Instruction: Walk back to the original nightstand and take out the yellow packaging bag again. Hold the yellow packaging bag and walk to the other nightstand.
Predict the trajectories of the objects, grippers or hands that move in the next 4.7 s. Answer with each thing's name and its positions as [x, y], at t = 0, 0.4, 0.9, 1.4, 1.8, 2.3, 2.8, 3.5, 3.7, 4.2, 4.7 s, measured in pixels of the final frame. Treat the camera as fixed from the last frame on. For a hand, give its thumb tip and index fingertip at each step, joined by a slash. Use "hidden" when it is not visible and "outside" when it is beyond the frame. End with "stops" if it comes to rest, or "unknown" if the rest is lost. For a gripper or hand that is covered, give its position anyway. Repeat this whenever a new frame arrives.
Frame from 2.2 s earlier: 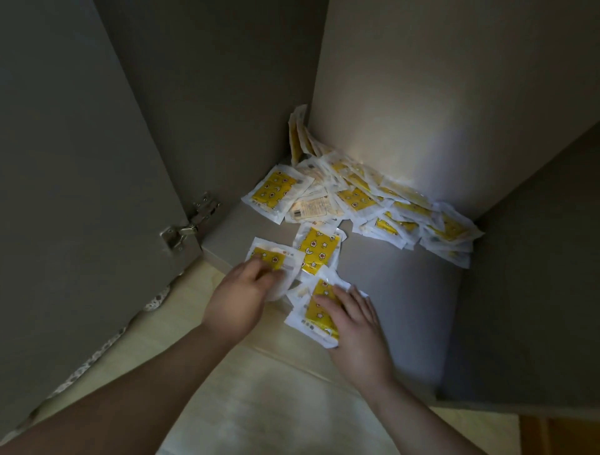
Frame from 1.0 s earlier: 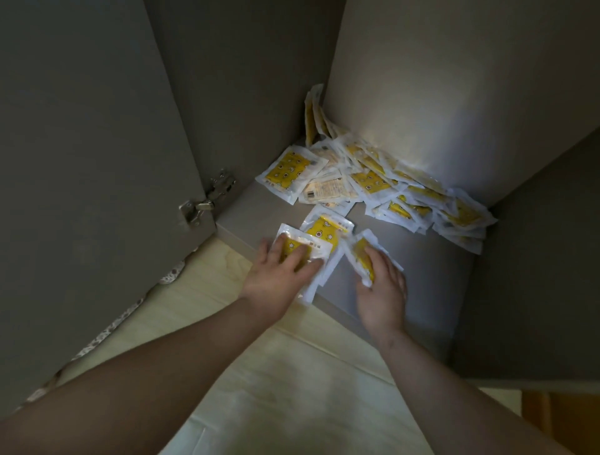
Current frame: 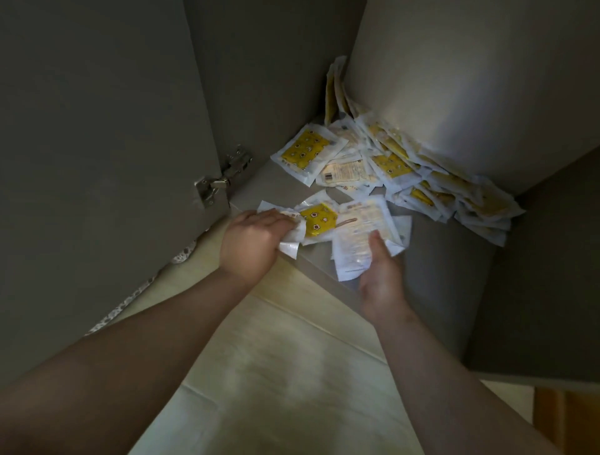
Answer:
bunch of yellow and white packets: [281, 225] [299, 223] [210, 299] hidden hidden hidden hidden hidden hidden hidden hidden
bunch of yellow and white packets: [366, 236] [365, 230] [366, 251] hidden hidden hidden hidden hidden hidden hidden hidden
left hand: [273, 239]/[293, 232] [280, 217]/[291, 205] [146, 305]/[173, 266] unknown
right hand: [366, 232]/[359, 227] [358, 222]/[359, 217] [352, 243]/[346, 235] unknown

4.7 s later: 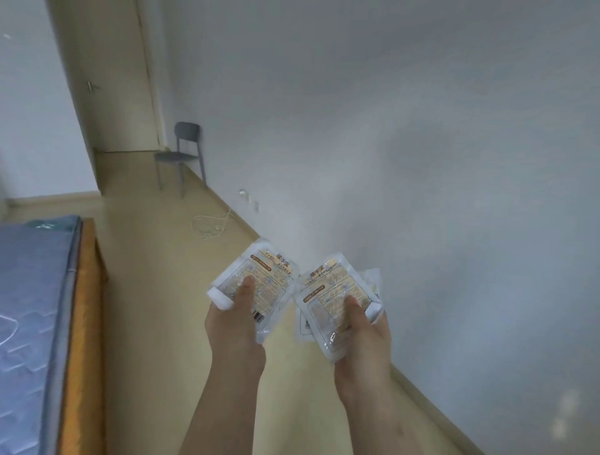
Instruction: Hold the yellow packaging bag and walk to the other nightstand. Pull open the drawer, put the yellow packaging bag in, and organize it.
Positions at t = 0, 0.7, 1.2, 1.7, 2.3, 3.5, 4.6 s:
bunch of yellow and white packets: [257, 285] [161, 169] [148, 139] [84, 114] [49, 105] outside outside
bunch of yellow and white packets: [337, 302] [217, 174] [190, 140] [127, 120] [97, 107] outside outside
left hand: [247, 276]/[243, 269] [157, 163]/[151, 163] [144, 134]/[138, 135] [80, 110]/[76, 111] [45, 101]/[40, 102] outside outside
right hand: [345, 297]/[348, 293] [223, 171]/[223, 163] [195, 137]/[193, 131] [132, 118]/[131, 113] [101, 104]/[100, 103] outside outside

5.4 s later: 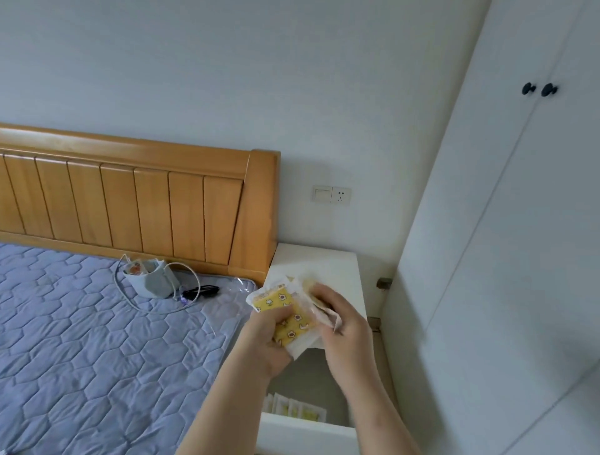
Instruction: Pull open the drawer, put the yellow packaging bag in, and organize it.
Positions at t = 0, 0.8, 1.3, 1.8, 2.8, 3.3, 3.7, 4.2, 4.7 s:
bunch of yellow and white packets: [279, 314] [276, 250] [304, 265] [308, 311] [297, 423] [292, 438] [289, 439] [288, 437] [281, 444]
bunch of yellow and white packets: [314, 305] [308, 237] [337, 251] [341, 289] [322, 388] [319, 393] [319, 392] [321, 398] [316, 401]
left hand: [297, 310]/[302, 301] [291, 235]/[289, 231] [309, 237]/[311, 238] [308, 278]/[312, 278] [302, 368]/[296, 365] [305, 380]/[303, 376] [307, 381]/[309, 375] [304, 391]/[307, 366] [273, 390]/[290, 367]
right hand: [306, 310]/[305, 290] [295, 248]/[327, 216] [333, 253]/[343, 242] [339, 291]/[342, 285] [321, 386]/[318, 384] [325, 391]/[327, 379] [323, 383]/[314, 373] [329, 386]/[325, 383] [324, 387]/[320, 384]

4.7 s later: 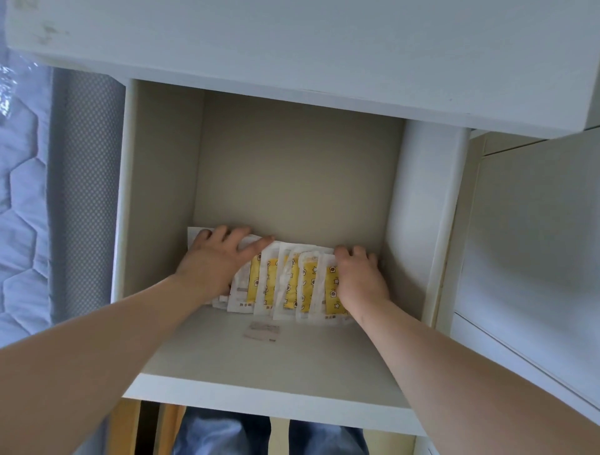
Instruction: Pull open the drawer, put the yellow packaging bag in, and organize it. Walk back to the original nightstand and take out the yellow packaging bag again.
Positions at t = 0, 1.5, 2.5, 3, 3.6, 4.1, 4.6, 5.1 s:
bunch of yellow and white packets: [328, 289] [331, 340] hidden hidden hidden hidden hidden hidden
left hand: [238, 276]/[271, 226] [271, 280]/[281, 210] unknown
right hand: [347, 267]/[338, 248] [339, 300]/[371, 252] unknown

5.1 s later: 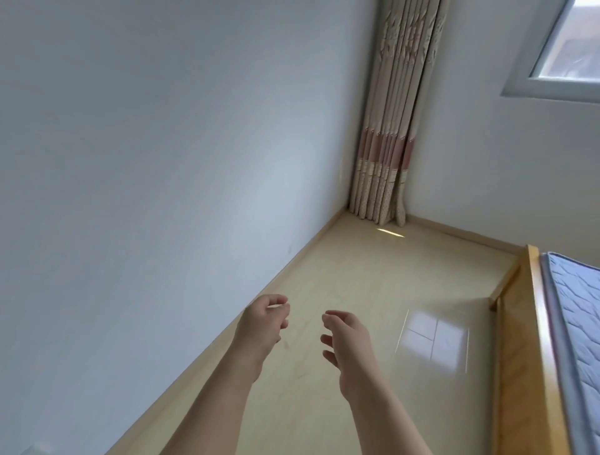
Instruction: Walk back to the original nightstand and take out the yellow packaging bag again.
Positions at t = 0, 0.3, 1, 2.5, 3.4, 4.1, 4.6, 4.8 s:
left hand: [284, 301]/[289, 297] [358, 214]/[361, 212] [429, 144]/[433, 143] outside outside outside outside outside
right hand: [327, 315]/[323, 311] [386, 228]/[385, 226] [441, 151]/[440, 148] outside outside outside outside outside

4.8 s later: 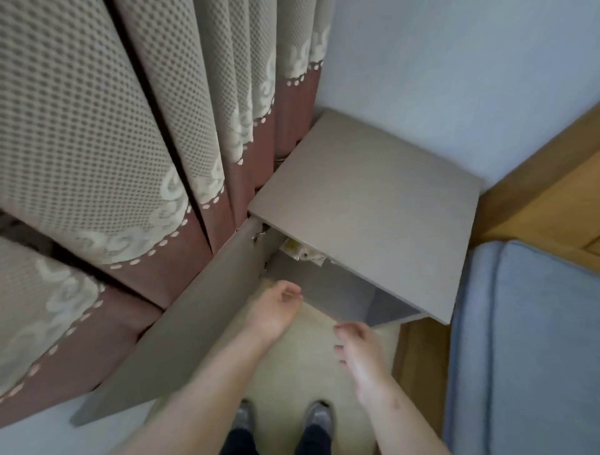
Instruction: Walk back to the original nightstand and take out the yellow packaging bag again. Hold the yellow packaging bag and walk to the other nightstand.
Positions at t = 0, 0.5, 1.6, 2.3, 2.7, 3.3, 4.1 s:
few yellow and white packets: [292, 247] [292, 247] [284, 250] [279, 279] [290, 276] [291, 272] [223, 324]
few yellow and white packets: hidden [315, 241] [302, 266] [301, 282] [304, 284] [309, 282] [273, 309]
left hand: [297, 294]/[301, 289] [303, 273]/[306, 271] [289, 276]/[287, 254] [286, 290]/[291, 283] [288, 280]/[290, 278] [284, 277]/[284, 277] [208, 344]/[213, 352]
right hand: [338, 326]/[333, 325] [321, 284]/[321, 283] [293, 277]/[297, 260] [307, 296]/[302, 290] [312, 294]/[311, 290] [313, 280]/[317, 278] [272, 304]/[272, 297]

